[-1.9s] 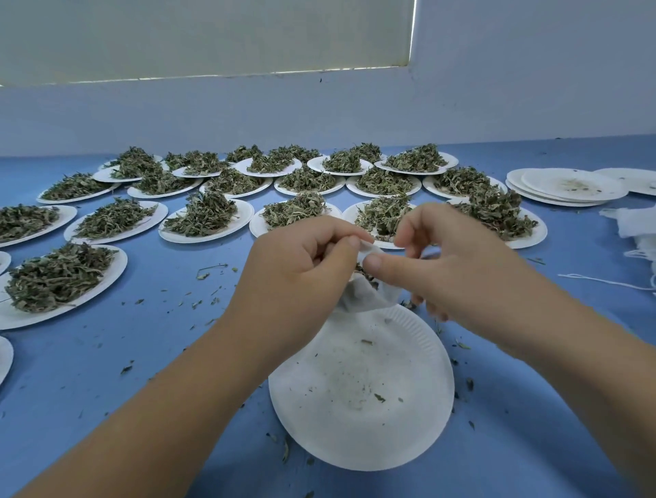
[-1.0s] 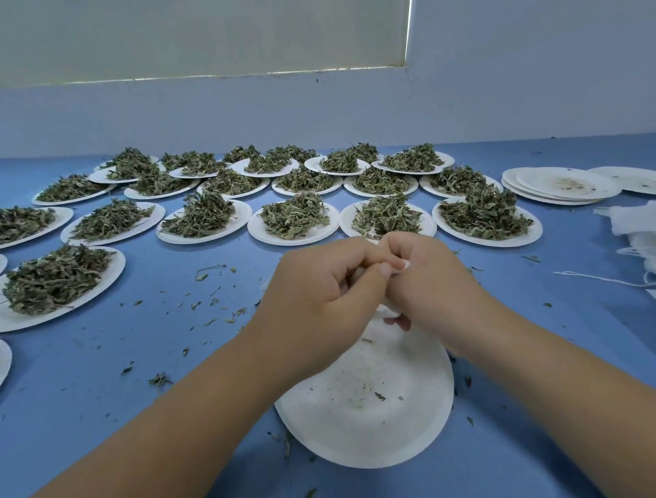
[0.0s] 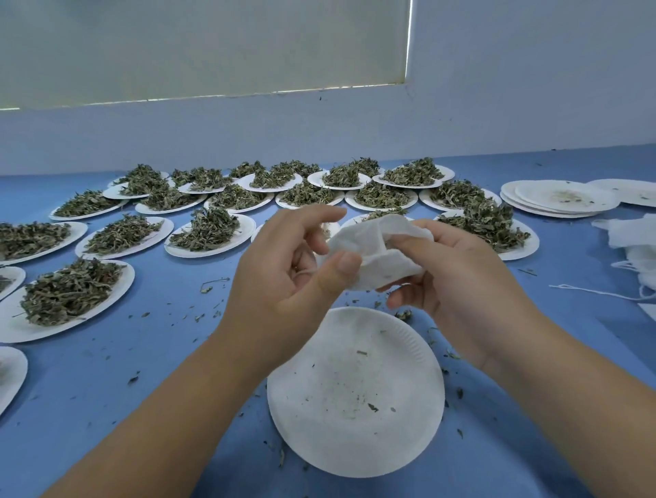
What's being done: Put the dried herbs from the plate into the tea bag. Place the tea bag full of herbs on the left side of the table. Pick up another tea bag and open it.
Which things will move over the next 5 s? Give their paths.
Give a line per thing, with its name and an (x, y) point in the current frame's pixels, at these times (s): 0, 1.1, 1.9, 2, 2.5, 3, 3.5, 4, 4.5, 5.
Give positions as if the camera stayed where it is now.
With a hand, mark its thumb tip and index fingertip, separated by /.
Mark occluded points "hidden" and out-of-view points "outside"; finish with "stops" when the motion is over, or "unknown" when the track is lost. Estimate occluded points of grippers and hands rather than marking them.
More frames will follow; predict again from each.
white drawstring tea bag: (375, 253) outside outside outside outside outside stops
empty white paper plate: (356, 390) (356, 390) (356, 390) (356, 390) (356, 390) (356, 390) (356, 390) (357, 384) (433, 256) (540, 186)
left hand: (356, 249)/(351, 209) (12, 334)/(23, 301) outside outside outside outside (208, 281)/(225, 279) (292, 356)/(299, 325) (362, 250)/(351, 229) (392, 254)/(401, 246)
right hand: (386, 237)/(371, 242) outside outside outside outside outside (262, 271)/(245, 275) (410, 325)/(445, 358) (499, 260)/(501, 275) (574, 214)/(575, 213)

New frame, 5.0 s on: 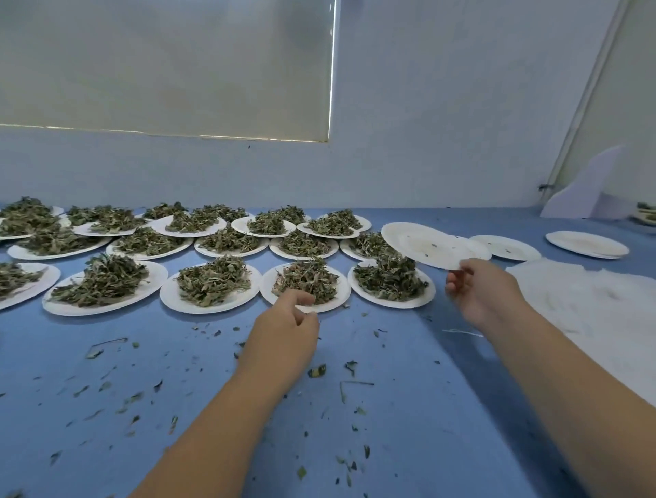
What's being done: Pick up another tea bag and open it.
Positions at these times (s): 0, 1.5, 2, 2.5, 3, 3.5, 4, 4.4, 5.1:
empty white paper plate: (430, 245) (447, 248) stops
white drawstring tea bag: hidden (559, 397) (559, 397) (529, 385) (198, 354) (99, 392) (97, 397) stops
left hand: (309, 308)/(317, 299) (336, 327)/(343, 314) (362, 354)/(370, 341) (354, 350)/(363, 337) (95, 320)/(132, 321) outside unknown
right hand: (456, 269)/(456, 269) (491, 225)/(486, 228) (494, 356)/(529, 347) (475, 327)/(465, 336) (232, 277)/(213, 287) (91, 351)/(68, 354) (83, 372)/(60, 380) (79, 377)/(60, 381) (85, 370)/(66, 377)

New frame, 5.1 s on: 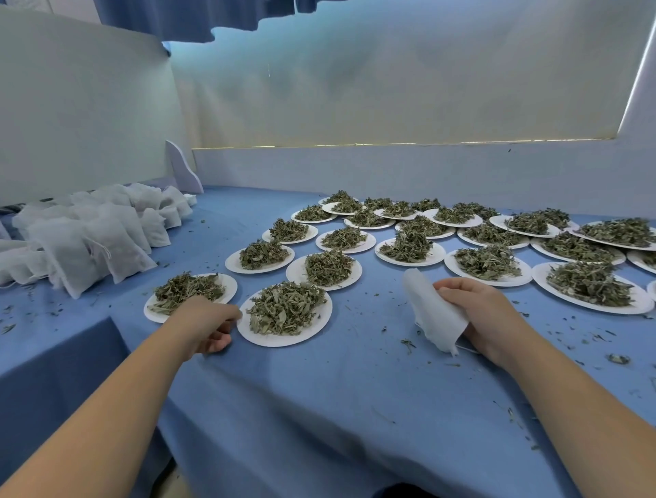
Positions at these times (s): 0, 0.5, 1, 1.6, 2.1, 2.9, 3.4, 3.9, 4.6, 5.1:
white drawstring tea bag: (435, 311) (432, 312) (465, 302) (638, 330) (633, 319) (561, 239) (514, 248) (521, 268) (502, 290) (513, 279)
white paper plate of herbs: (284, 314) (287, 313) (309, 308) (489, 334) (559, 394) stops
pile of dried green herbs: (285, 307) (289, 306) (312, 301) (491, 326) (564, 387) (561, 396) stops
left hand: (240, 321)/(232, 327) (248, 318)/(240, 316) (269, 309)/(266, 305) (430, 317)/(425, 321) (495, 347)/(489, 347) (534, 252)/(513, 238) (504, 258)/(511, 266) (511, 249)/(491, 240) (505, 264)/(501, 269) (525, 280)/(518, 279)
right hand: (437, 292)/(431, 292) (435, 294)/(427, 293) (495, 271)/(487, 266) outside outside (597, 217)/(578, 203) (569, 233)/(588, 205) (543, 267)/(553, 242) (556, 247)/(572, 259) (533, 281)/(531, 258)

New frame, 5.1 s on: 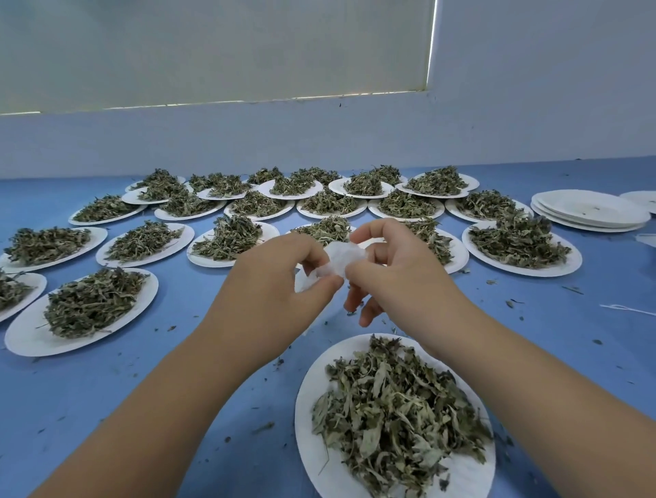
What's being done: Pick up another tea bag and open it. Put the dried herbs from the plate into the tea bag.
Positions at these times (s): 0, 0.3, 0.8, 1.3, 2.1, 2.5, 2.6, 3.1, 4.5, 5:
white drawstring tea bag: (333, 269) (324, 292) (333, 259) (331, 270) (304, 270) (321, 297) (323, 297) (331, 302) (351, 313) (349, 325)
clump of dried green herbs: hidden hidden hidden hidden hidden (360, 390) (363, 389) (379, 364) (376, 318) (377, 322)
left hand: (339, 275)/(326, 280) (300, 251)/(295, 266) (309, 258)/(320, 252) (294, 258)/(311, 252) (283, 255)/(291, 266) (306, 277)/(307, 291) (308, 279)/(311, 291) (313, 287)/(318, 298) (355, 297)/(356, 311) (355, 295)/(358, 311)
right hand: (352, 270)/(345, 241) (350, 290)/(335, 254) (342, 264)/(334, 237) (344, 281)/(340, 244) (295, 398)/(306, 331) (312, 423)/(308, 363) (323, 406)/(308, 365) (349, 371)/(329, 369) (351, 324)/(367, 297) (345, 326)/(353, 321)

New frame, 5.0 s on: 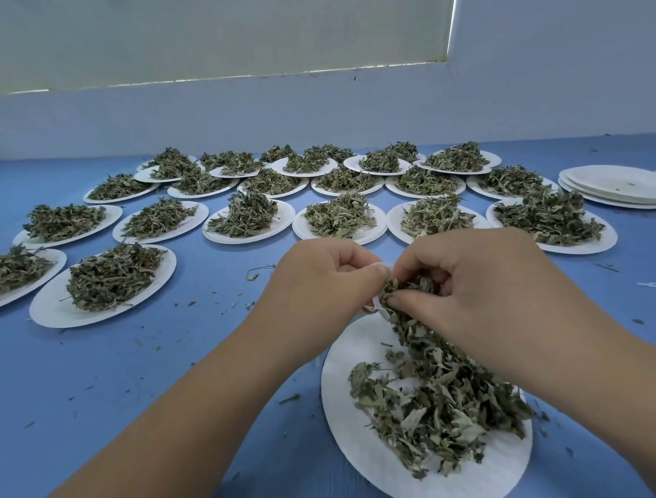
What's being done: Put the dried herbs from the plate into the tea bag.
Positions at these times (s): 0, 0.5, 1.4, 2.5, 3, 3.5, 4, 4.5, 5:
white drawstring tea bag: (377, 298) (388, 286) (376, 297) (401, 289) (379, 296) (377, 299) (376, 278) (377, 276) (384, 293)
clump of dried green herbs: (410, 293) (413, 291) (405, 289) (409, 299) (401, 294) (400, 295) (386, 271) (400, 271) (416, 285)
left hand: (383, 268)/(386, 284) (391, 265)/(392, 282) (387, 260)/(390, 279) (409, 270)/(410, 290) (391, 260)/(395, 279) (388, 260)/(395, 277) (365, 253)/(371, 266) (369, 249)/(376, 263) (392, 259)/(402, 273)
right hand: (376, 298)/(385, 291) (382, 304)/(385, 268) (404, 299)/(380, 257) (392, 297)/(409, 276) (395, 289)/(393, 273) (390, 286)/(388, 269) (396, 275)/(406, 219) (397, 289)/(395, 250) (390, 291)/(397, 278)

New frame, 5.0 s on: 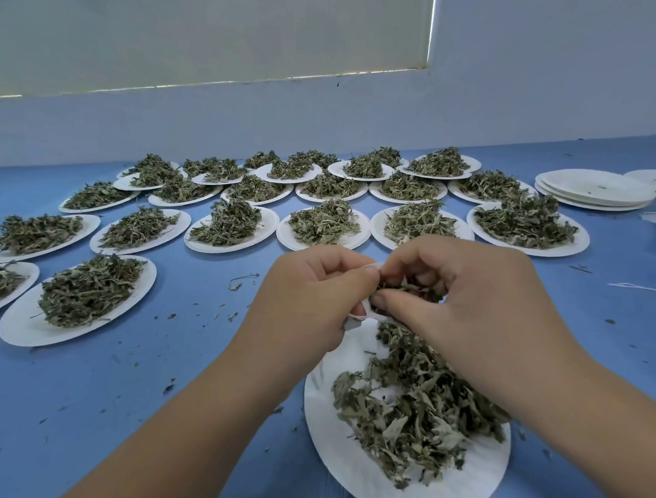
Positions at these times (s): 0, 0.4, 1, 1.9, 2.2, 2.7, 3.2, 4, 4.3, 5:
white drawstring tea bag: (365, 302) (369, 299) (372, 292) (369, 278) (393, 282) (363, 271) (354, 261) (329, 263) (329, 262) (323, 261)
pile of dried green herbs: (418, 408) (418, 408) (418, 408) (418, 408) (418, 408) (418, 408) (418, 408) (418, 408) (413, 405) (403, 399)
clump of dried green herbs: (395, 294) (382, 295) (380, 291) (370, 277) (389, 275) hidden hidden hidden hidden hidden
left hand: (372, 268)/(381, 282) (368, 268)/(378, 280) (370, 264)/(377, 277) (351, 251)/(355, 264) (376, 264)/(385, 275) (360, 247)/(361, 264) (349, 241)/(355, 260) (316, 223)/(322, 232) (314, 222)/(325, 231) (308, 219)/(318, 230)
right hand: (370, 300)/(376, 287) (373, 295)/(384, 283) (374, 293)/(380, 275) (385, 271)/(394, 254) (363, 294)/(361, 253) (350, 266)/(342, 254) (342, 275)/(328, 259) (438, 404)/(402, 341) unknown

